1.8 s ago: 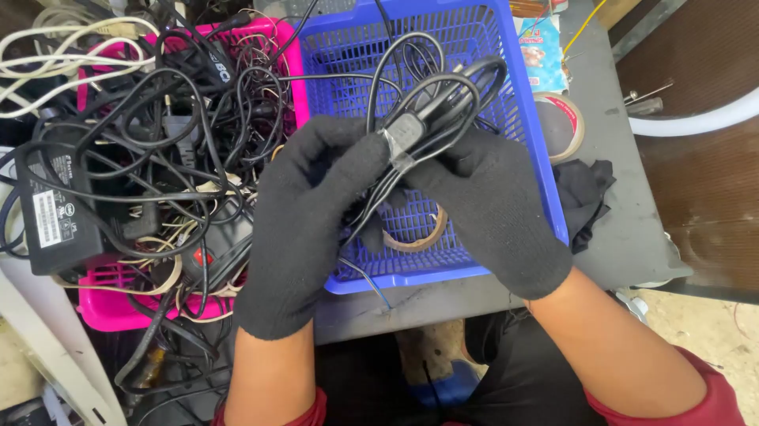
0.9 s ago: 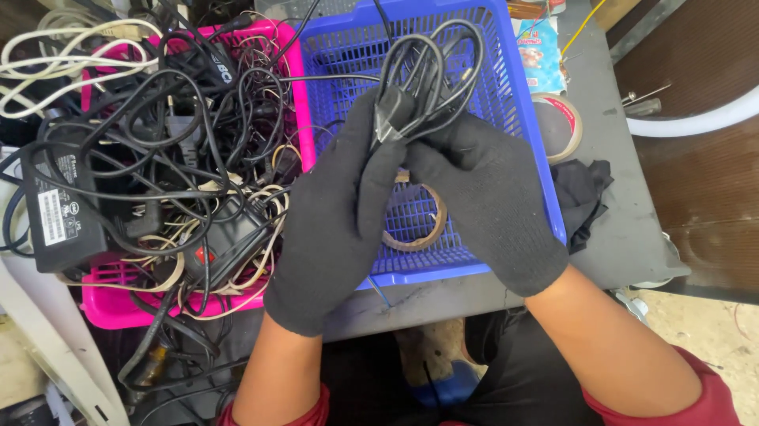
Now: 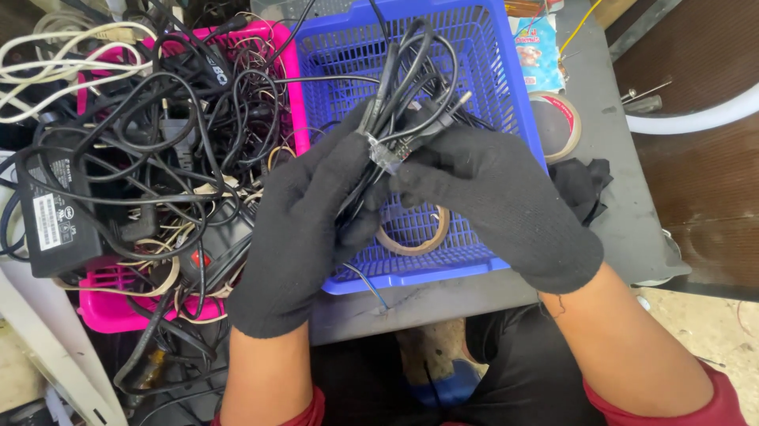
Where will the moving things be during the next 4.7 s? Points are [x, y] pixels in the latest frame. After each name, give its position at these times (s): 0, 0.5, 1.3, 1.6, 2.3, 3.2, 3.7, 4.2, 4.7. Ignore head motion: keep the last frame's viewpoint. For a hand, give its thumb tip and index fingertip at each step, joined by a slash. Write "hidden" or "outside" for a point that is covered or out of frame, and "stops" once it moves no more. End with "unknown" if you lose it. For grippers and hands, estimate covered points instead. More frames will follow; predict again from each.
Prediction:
bundled black power cord: [389, 137] [382, 136] [366, 125] [368, 124] [381, 137] [395, 118] [394, 115] [390, 120] [385, 119]
thin roll of clear tape: [413, 220] [407, 208] [412, 215] [415, 209] [423, 216] [417, 202] stops
left hand: [359, 140]/[386, 99] [354, 136]/[399, 99] [337, 124]/[374, 155] [337, 128]/[390, 120] [347, 135]/[401, 232] [367, 139]/[363, 111] [372, 140]/[355, 129] [403, 157]/[357, 129] [389, 155]/[352, 133]
right hand: [396, 172]/[396, 181] [387, 148]/[383, 120] [386, 163]/[393, 84] [400, 157]/[473, 163] [403, 158]/[471, 169] [418, 146]/[473, 174] [411, 152]/[471, 171] [424, 152]/[475, 170] [412, 149]/[438, 147]

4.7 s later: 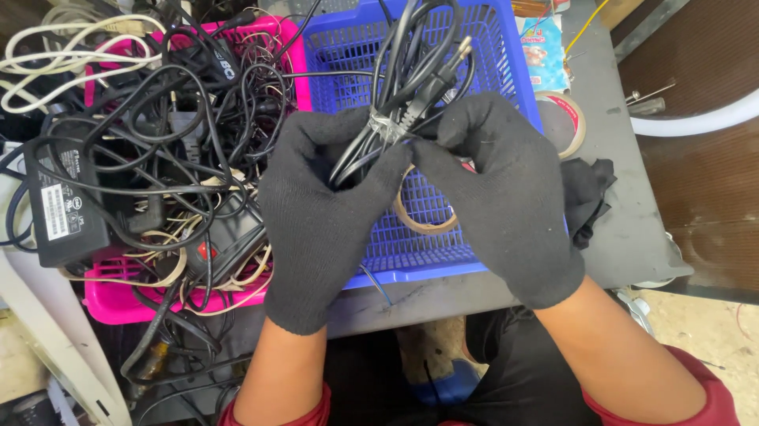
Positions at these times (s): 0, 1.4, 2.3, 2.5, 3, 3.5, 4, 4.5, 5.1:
bundled black power cord: [394, 116] [402, 122] [377, 109] [365, 101] [401, 149] [431, 153] [426, 138] [439, 168] [438, 135]
thin roll of clear tape: [428, 199] [433, 209] [429, 210] [431, 210] [454, 233] [452, 224] [442, 219] [445, 219] [442, 211]
left hand: [397, 152]/[361, 130] [423, 161]/[401, 117] [382, 139]/[386, 162] [364, 130]/[363, 174] [365, 152]/[372, 205] [425, 170]/[421, 164] [421, 166]/[424, 160] [428, 205]/[412, 170] [423, 170]/[391, 93]
right hand: [420, 147]/[446, 145] [441, 158]/[461, 167] [391, 183]/[392, 182] [404, 181]/[389, 192] [423, 188]/[448, 220] [447, 176]/[446, 188] [445, 168]/[462, 194] [440, 165]/[426, 142] [445, 158]/[447, 198]

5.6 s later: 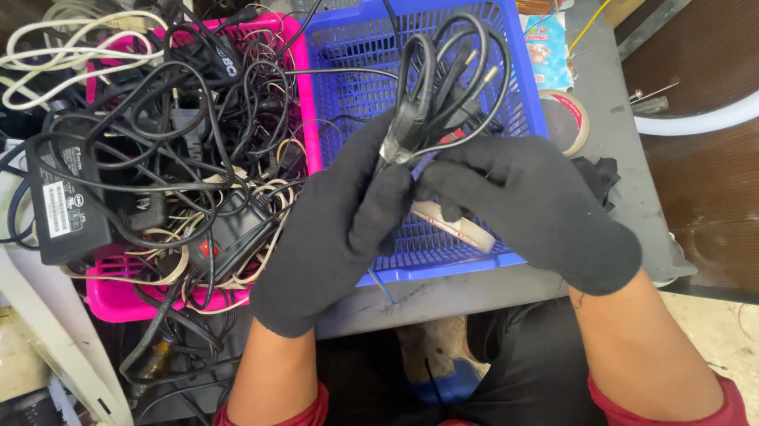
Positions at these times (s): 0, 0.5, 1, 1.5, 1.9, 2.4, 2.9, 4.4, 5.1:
bundled black power cord: [415, 128] [419, 151] [411, 132] [411, 145] [398, 142] [398, 141] [377, 135] [421, 148] [402, 137]
thin roll of clear tape: [453, 225] [459, 223] [443, 226] [442, 217] [410, 228] [410, 215] [423, 198] [470, 176] [451, 188]
left hand: [401, 167]/[417, 106] [397, 174]/[432, 173] [404, 163]/[411, 111] [417, 197]/[402, 95] [396, 194]/[390, 94] [401, 189]/[395, 93] [384, 186]/[381, 88] [434, 200]/[428, 169] [428, 162]/[390, 78]
right hand: [436, 172]/[456, 214] [435, 177]/[440, 209] [424, 175]/[425, 210] [449, 141]/[463, 190] [401, 183]/[400, 128] [405, 209]/[422, 124] [428, 168]/[397, 173] [452, 162]/[434, 141] [419, 168]/[406, 159]

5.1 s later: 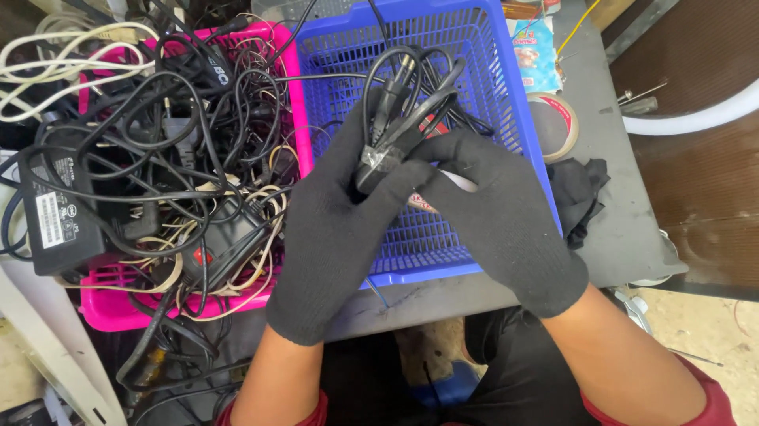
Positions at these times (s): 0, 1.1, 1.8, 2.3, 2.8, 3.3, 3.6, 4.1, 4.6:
bundled black power cord: [391, 142] [398, 129] [379, 132] [377, 149] [394, 139] [387, 151] [377, 145] stops
thin roll of clear tape: [441, 192] [454, 182] [442, 189] [443, 195] [445, 185] [437, 200] [429, 195] [423, 192] [419, 183]
left hand: [417, 167]/[378, 84] [401, 150]/[387, 114] [391, 144]/[366, 73] [414, 174]/[386, 176] [403, 161]/[354, 94] [410, 163]/[394, 95] [390, 153]/[392, 96] [391, 157]/[406, 127] [385, 147]/[400, 120]
right hand: [409, 172]/[396, 163] [421, 162]/[421, 157] [416, 174]/[410, 157] [410, 185]/[396, 178] [416, 166]/[407, 171] [415, 180]/[396, 181] [417, 172]/[405, 159] [417, 179]/[418, 168] [442, 144]/[434, 127]

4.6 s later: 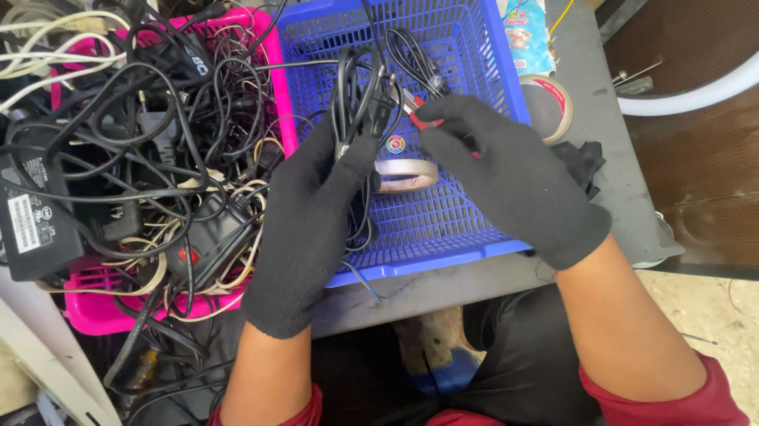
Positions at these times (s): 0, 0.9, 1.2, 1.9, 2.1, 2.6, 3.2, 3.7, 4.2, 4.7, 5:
thin roll of clear tape: [404, 175] [400, 165] [402, 171] [402, 162] [406, 169] [399, 180] [399, 184] [394, 185] [385, 191] [386, 205] [374, 209]
red utility knife: [429, 121] [445, 100] [469, 174] [451, 178] [466, 155] [457, 185] [445, 177] [442, 181] [426, 187] [430, 177] [432, 175]
left hand: [366, 138]/[383, 110] [371, 140]/[385, 102] [369, 148]/[379, 100] [377, 151]/[389, 108] [369, 148]/[377, 102] [369, 153]/[384, 109] [368, 148]/[378, 97] [364, 146]/[375, 99] [366, 151]/[365, 92] [366, 158]/[357, 83] [375, 157]/[367, 87]
right hand: [427, 134]/[420, 117] [463, 149]/[466, 131] [479, 177]/[510, 224] [458, 187]/[437, 197] [484, 181]/[448, 159] [439, 203]/[496, 202] [449, 192]/[469, 175] [429, 183]/[448, 183] [404, 202]/[391, 173] [412, 190]/[400, 161] [410, 185]/[402, 161]

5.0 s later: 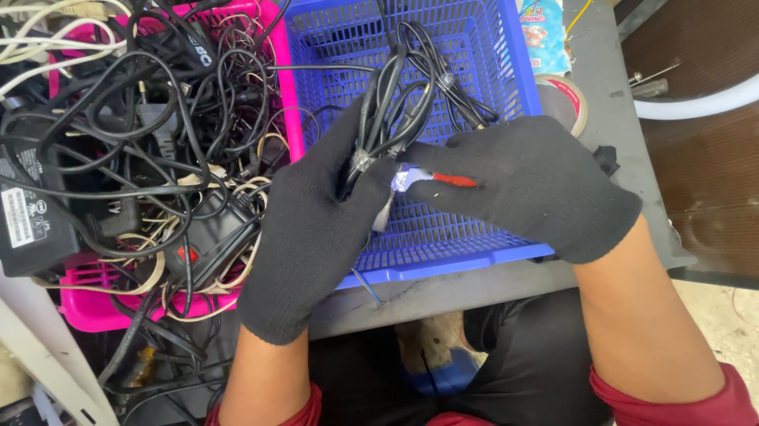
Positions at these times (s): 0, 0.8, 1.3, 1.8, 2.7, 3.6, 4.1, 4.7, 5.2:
bundled black power cord: [370, 149] [378, 148] [375, 142] [380, 151] [389, 147] [369, 156] [371, 146] [373, 151] [386, 158]
thin roll of clear tape: [383, 213] [382, 226] [373, 230] [378, 227] [388, 222] [388, 232] [391, 217] [395, 216] [391, 233]
red utility knife: [445, 180] [443, 176] [434, 180] [434, 185] [417, 179] [446, 149] [453, 174] [460, 195] [460, 195]
left hand: [386, 160]/[379, 85] [394, 168]/[379, 97] [385, 161]/[386, 92] [392, 195]/[386, 92] [387, 187]/[407, 99] [375, 197]/[390, 118] [387, 187]/[404, 110] [403, 182]/[398, 100] [409, 187]/[406, 102]
right hand: [419, 188]/[411, 162] [420, 178]/[442, 182] [415, 177]/[432, 184] [413, 201]/[420, 176] [408, 184]/[407, 171] [439, 160]/[447, 123] [450, 177]/[443, 134] [413, 171]/[401, 161] [412, 166]/[406, 175]

